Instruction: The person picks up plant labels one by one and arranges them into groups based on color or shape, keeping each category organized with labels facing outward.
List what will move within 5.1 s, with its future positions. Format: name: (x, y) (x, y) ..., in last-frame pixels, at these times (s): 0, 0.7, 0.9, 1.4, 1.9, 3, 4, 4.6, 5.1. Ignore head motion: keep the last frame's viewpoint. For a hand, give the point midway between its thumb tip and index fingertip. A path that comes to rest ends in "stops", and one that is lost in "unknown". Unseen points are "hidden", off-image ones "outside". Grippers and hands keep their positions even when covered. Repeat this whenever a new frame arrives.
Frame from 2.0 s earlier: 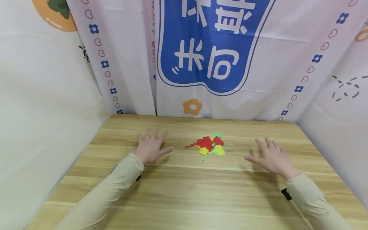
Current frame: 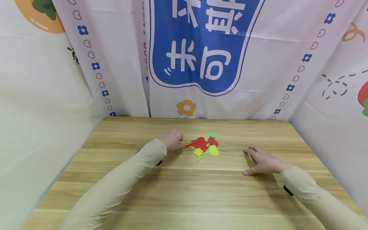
red T-shaped plant label: (200, 141) (200, 141) (200, 140) (200, 141) (195, 133) (164, 144) (163, 156) (162, 161) (163, 162)
left hand: (176, 146) (185, 145) (185, 144) (185, 143) (182, 140) (154, 155) (155, 168) (153, 172) (153, 175)

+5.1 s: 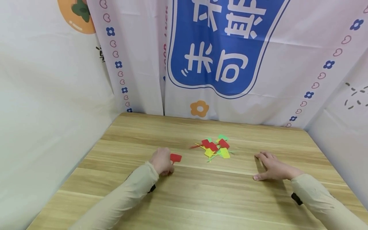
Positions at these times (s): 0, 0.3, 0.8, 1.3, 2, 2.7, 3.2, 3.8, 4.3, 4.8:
left hand: (165, 170) (167, 165) (179, 148) (188, 148) (189, 148) (192, 149) (191, 146) (190, 146) stops

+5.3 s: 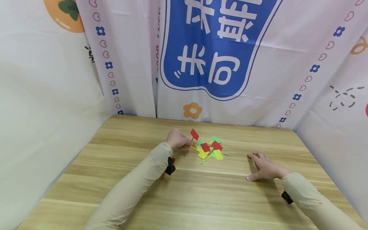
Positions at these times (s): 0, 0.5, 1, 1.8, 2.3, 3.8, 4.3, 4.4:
red T-shaped plant label: (194, 135) (194, 139) (192, 149) (188, 162) (185, 165) stops
left hand: (187, 144) (186, 147) (185, 157) (182, 170) (181, 172) (178, 176) stops

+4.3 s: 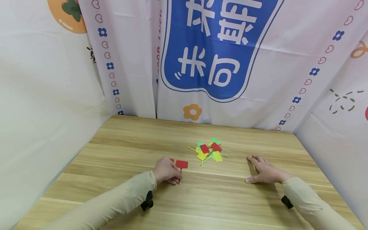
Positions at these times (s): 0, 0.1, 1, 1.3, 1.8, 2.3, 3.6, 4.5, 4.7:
left hand: (177, 176) (177, 176) (182, 161) (190, 156) (198, 151) (202, 151) (208, 149) (207, 145) (206, 143)

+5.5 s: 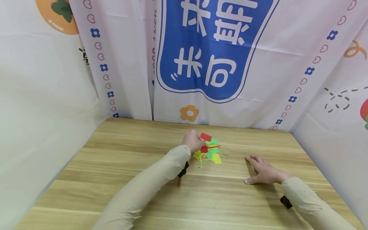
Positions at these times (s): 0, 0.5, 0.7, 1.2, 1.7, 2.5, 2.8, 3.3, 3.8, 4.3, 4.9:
red T-shaped plant label: (205, 138) (205, 147) (204, 154) (204, 171) (203, 174) (200, 171) stops
left hand: (197, 145) (199, 153) (199, 161) (201, 176) (201, 178) (198, 177) (197, 176) (196, 177) (196, 180) (196, 179) (197, 161)

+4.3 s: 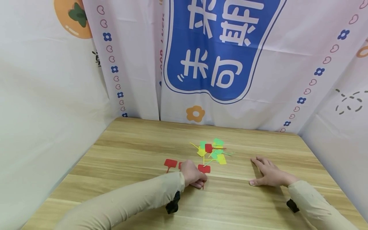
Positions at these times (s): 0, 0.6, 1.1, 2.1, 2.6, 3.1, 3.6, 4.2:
left hand: (200, 178) (202, 160) (200, 145) (205, 147) (206, 148) (206, 147) (205, 149) (205, 153)

